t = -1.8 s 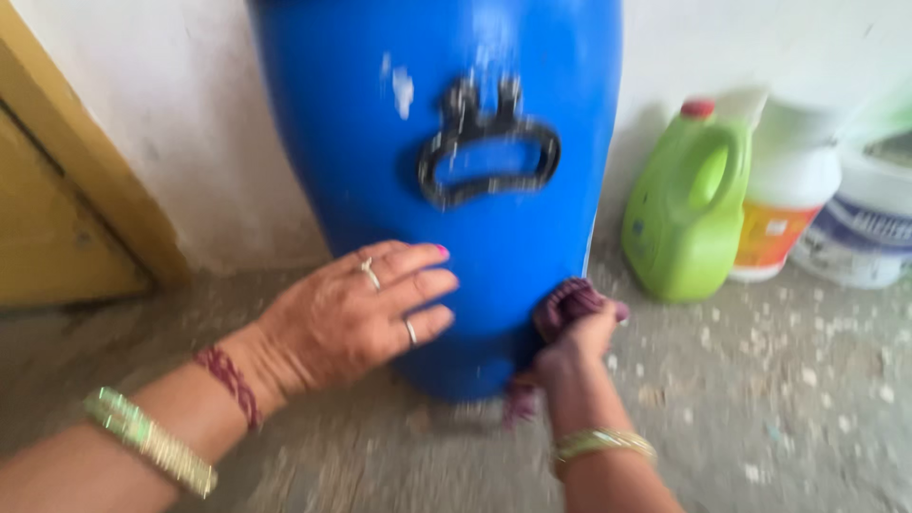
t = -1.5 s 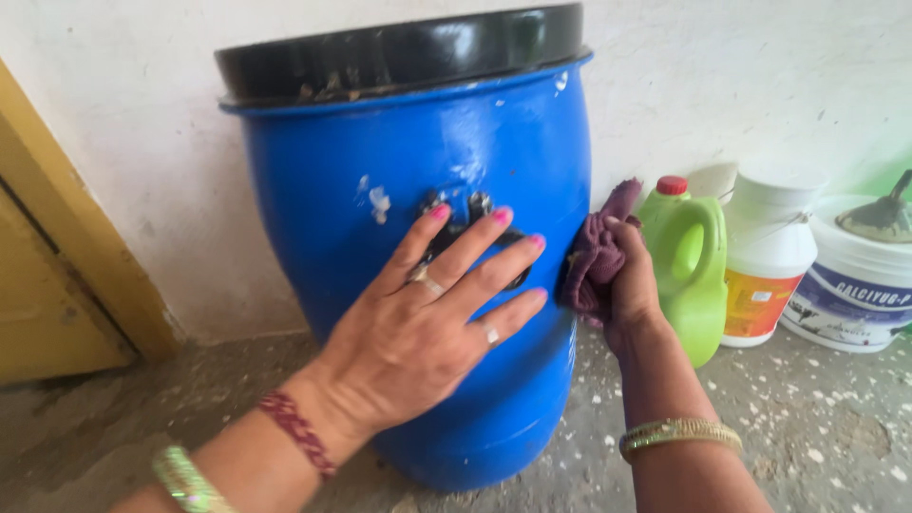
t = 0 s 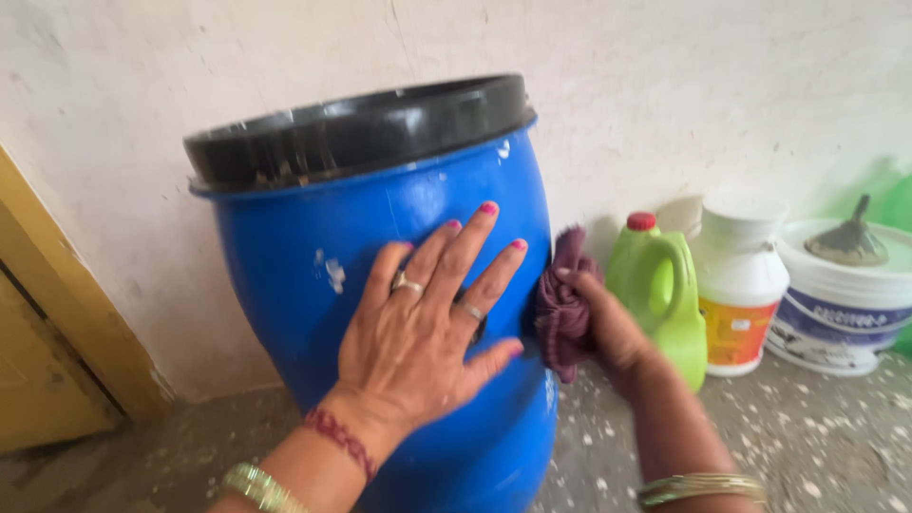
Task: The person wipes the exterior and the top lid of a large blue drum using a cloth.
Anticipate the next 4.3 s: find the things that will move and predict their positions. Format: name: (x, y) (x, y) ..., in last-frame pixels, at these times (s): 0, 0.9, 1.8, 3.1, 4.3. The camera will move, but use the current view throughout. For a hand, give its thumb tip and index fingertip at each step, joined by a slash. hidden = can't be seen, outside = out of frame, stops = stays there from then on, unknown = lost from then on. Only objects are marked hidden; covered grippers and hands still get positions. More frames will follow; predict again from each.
maroon cloth: (564, 306) (576, 390) (553, 242) (593, 173) (566, 156)
large blue drum with black lid: (392, 299) (435, 298) (407, 291) (459, 222) (375, 174)
left hand: (516, 349)/(518, 241) (523, 334)/(518, 264) (542, 321)/(516, 243) (537, 76)/(506, 107) (542, 111)/(506, 134)
right hand: (568, 272)/(540, 290) (588, 354)/(549, 370) (556, 200)/(538, 205) (558, 72)/(543, 40) (488, 105)/(490, 122)

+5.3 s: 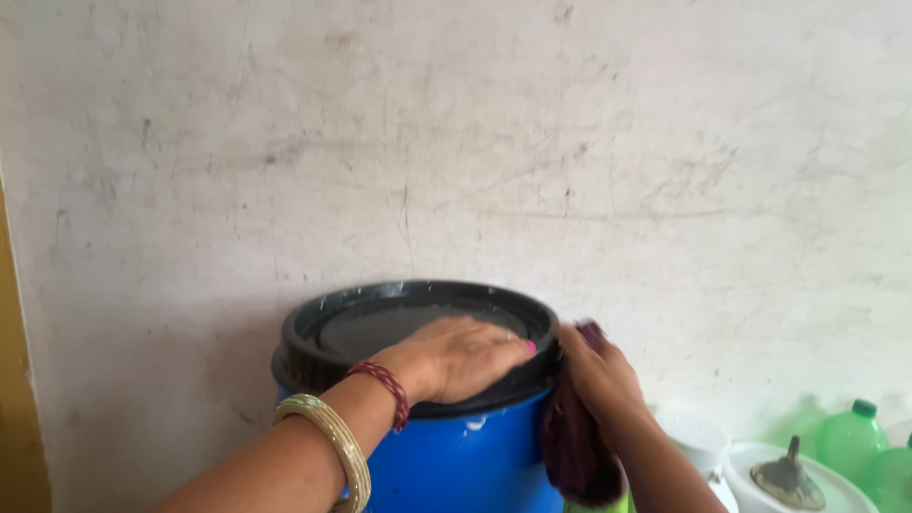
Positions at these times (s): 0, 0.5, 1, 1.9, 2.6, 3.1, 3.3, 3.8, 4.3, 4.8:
maroon cloth: (574, 435) (548, 377) (562, 365) (570, 437) (566, 488) (535, 470) outside (548, 458) outside (538, 509)
large blue drum with black lid: (420, 427) (405, 416) (427, 465) (474, 508) (469, 506) outside (458, 510) outside outside (417, 486)
left hand: (529, 348)/(499, 370) (516, 303)/(523, 354) (550, 334)/(513, 367) (559, 389)/(544, 345) (550, 406)/(541, 339) (552, 405)/(535, 338) (559, 420)/(545, 344) (566, 427)/(550, 368) (545, 426)/(547, 371) (515, 488)/(540, 440)
right hand: (566, 328)/(565, 355) (558, 350)/(541, 351) (565, 342)/(565, 338) (584, 401)/(567, 399) (571, 451)/(564, 437) (544, 448)/(577, 438) (560, 506)/(572, 496) (557, 435)/(564, 421) outside (546, 488)/(565, 460)

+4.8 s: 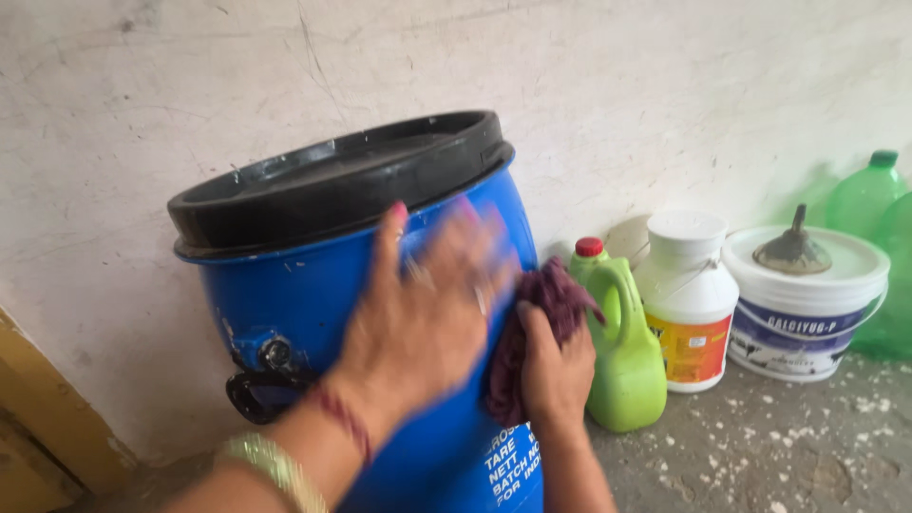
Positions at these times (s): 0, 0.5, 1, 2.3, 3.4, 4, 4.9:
maroon cloth: (527, 331) (545, 483) (544, 377) (552, 506) (545, 254) (522, 223) (520, 197)
large blue drum with black lid: (370, 328) (368, 319) (367, 336) (384, 357) (352, 339) (369, 313) (381, 301)
left hand: (483, 309)/(504, 254) (488, 397)/(501, 342) (494, 398)/(506, 341) (500, 399)/(510, 345) (497, 262)/(515, 226) (462, 146)/(448, 163) (474, 153)/(465, 156)
right hand: (531, 308)/(552, 279) (562, 414)/(549, 414) (550, 350)/(562, 321) (572, 459)/(551, 457) (521, 245)/(547, 227) (520, 183)/(524, 180) (510, 203)/(510, 185)

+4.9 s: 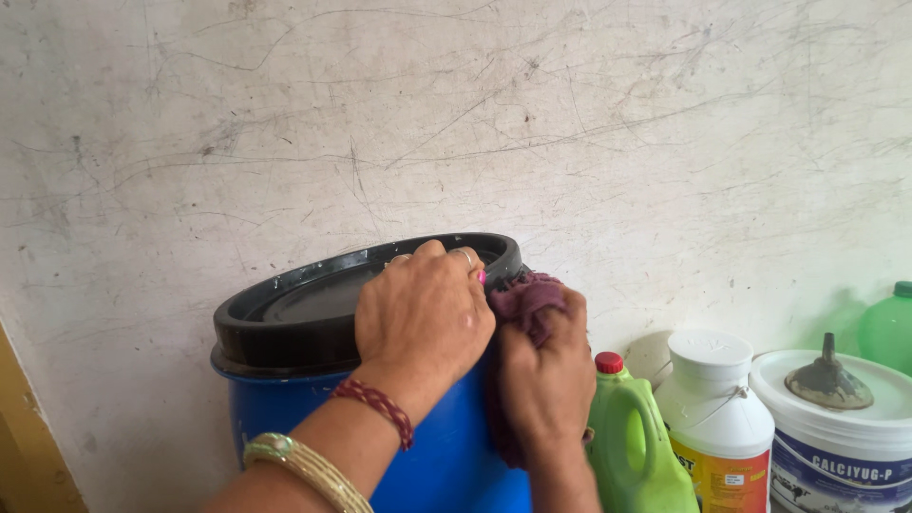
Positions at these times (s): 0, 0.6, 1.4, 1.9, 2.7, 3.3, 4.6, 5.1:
maroon cloth: (522, 313) (501, 315) (531, 306) (531, 357) (542, 290) (520, 267) (564, 276) (580, 274)
large blue drum with black lid: (385, 406) (383, 409) (388, 407) (386, 368) (377, 327) (421, 322) (446, 353) (435, 353)
left hand: (478, 278)/(472, 277) (469, 280)/(475, 271) (469, 284)/(475, 274) (455, 276)/(471, 274) (489, 271)/(483, 258) (540, 280)/(514, 275) (517, 338)/(511, 291) (496, 341)/(525, 288)
right hand: (512, 320)/(514, 301) (479, 329)/(478, 320) (525, 308)/(545, 287) (537, 331)/(546, 323) (522, 240)/(516, 246) (492, 264)/(479, 247) (530, 253)/(523, 233) (542, 249)/(527, 238)

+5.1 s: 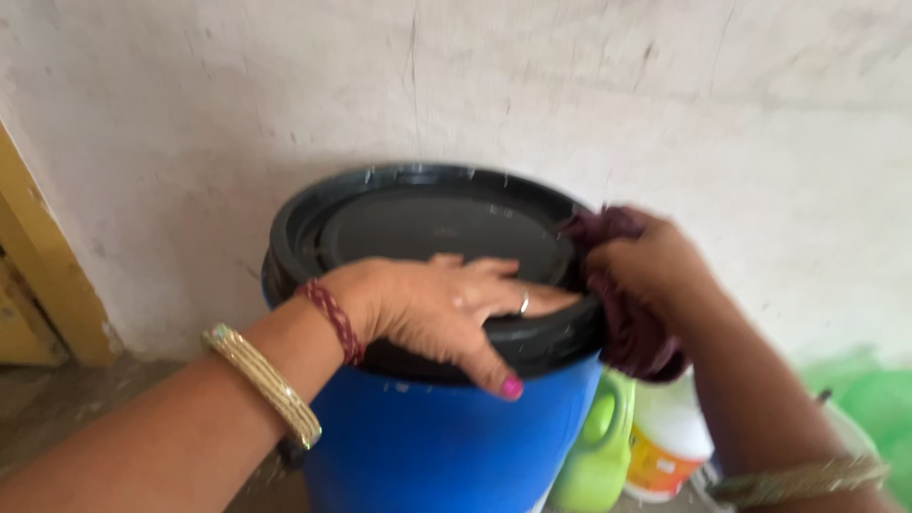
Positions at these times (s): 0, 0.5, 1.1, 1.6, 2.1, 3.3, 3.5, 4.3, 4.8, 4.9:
maroon cloth: (624, 302) (627, 274) (631, 269) (602, 269) (577, 245) (593, 262) (605, 288) (588, 301) (588, 269) (595, 298)
large blue drum with black lid: (435, 363) (424, 362) (416, 354) (456, 358) (488, 326) (487, 355) (466, 362) (462, 339) stops
left hand: (506, 397)/(557, 305) (550, 401)/(592, 301) (583, 366)/(591, 295) (615, 338)/(584, 256) (638, 270)/(558, 242) (661, 243)/(578, 226) (666, 240)/(589, 229) (659, 268)/(584, 243) (655, 265)/(580, 245) (654, 259)/(580, 243)
right hand: (595, 257)/(583, 225) (595, 242)/(592, 219) (595, 241)/(594, 222) (576, 229)/(569, 209) (572, 173)/(543, 205) (601, 196)/(575, 198) (643, 205)/(574, 220) (611, 240)/(585, 235) (587, 209)/(565, 208) (604, 230)/(595, 226)

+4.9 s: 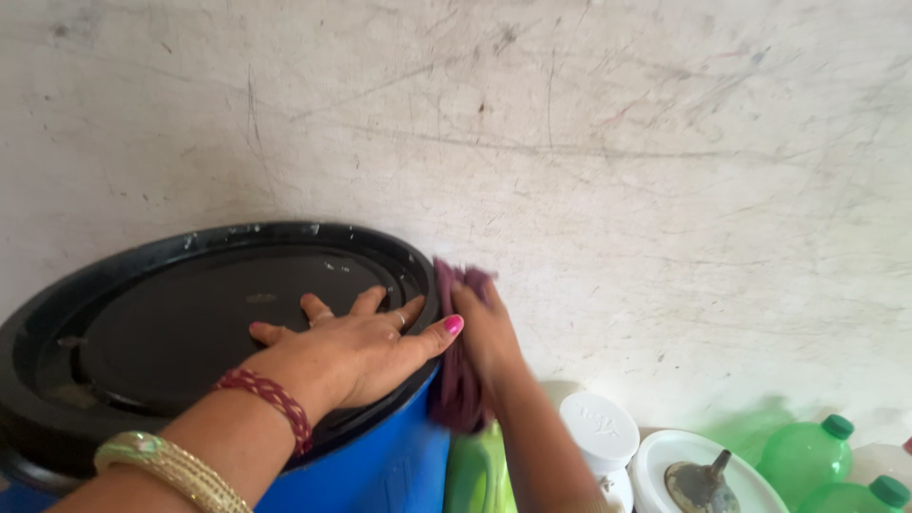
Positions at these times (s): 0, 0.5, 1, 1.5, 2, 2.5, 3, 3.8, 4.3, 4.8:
maroon cloth: (459, 356) (467, 340) (466, 369) (450, 429) (452, 452) (472, 390) (487, 383) (477, 421) (442, 484) (446, 429)
large blue drum with black lid: (228, 413) (230, 399) (222, 401) (230, 420) (242, 432) (240, 436) (217, 438) (234, 413) (267, 481) (258, 504)
left hand: (455, 325)/(414, 302) (461, 334)/(420, 301) (463, 341)/(421, 308) (461, 348)/(422, 302) (461, 345)/(422, 291) (457, 345)/(421, 299) (446, 345)/(414, 320) (443, 379)/(414, 317) (440, 373)/(421, 294) (433, 390)/(434, 302)
right hand: (460, 285)/(467, 278) (456, 268)/(434, 264) (475, 299)/(461, 292) (471, 368)/(466, 360) (472, 385)/(482, 363) (467, 310)/(464, 301) (481, 303)/(463, 299) (479, 337)/(460, 329) (463, 418)/(472, 394) (454, 367)/(461, 326)

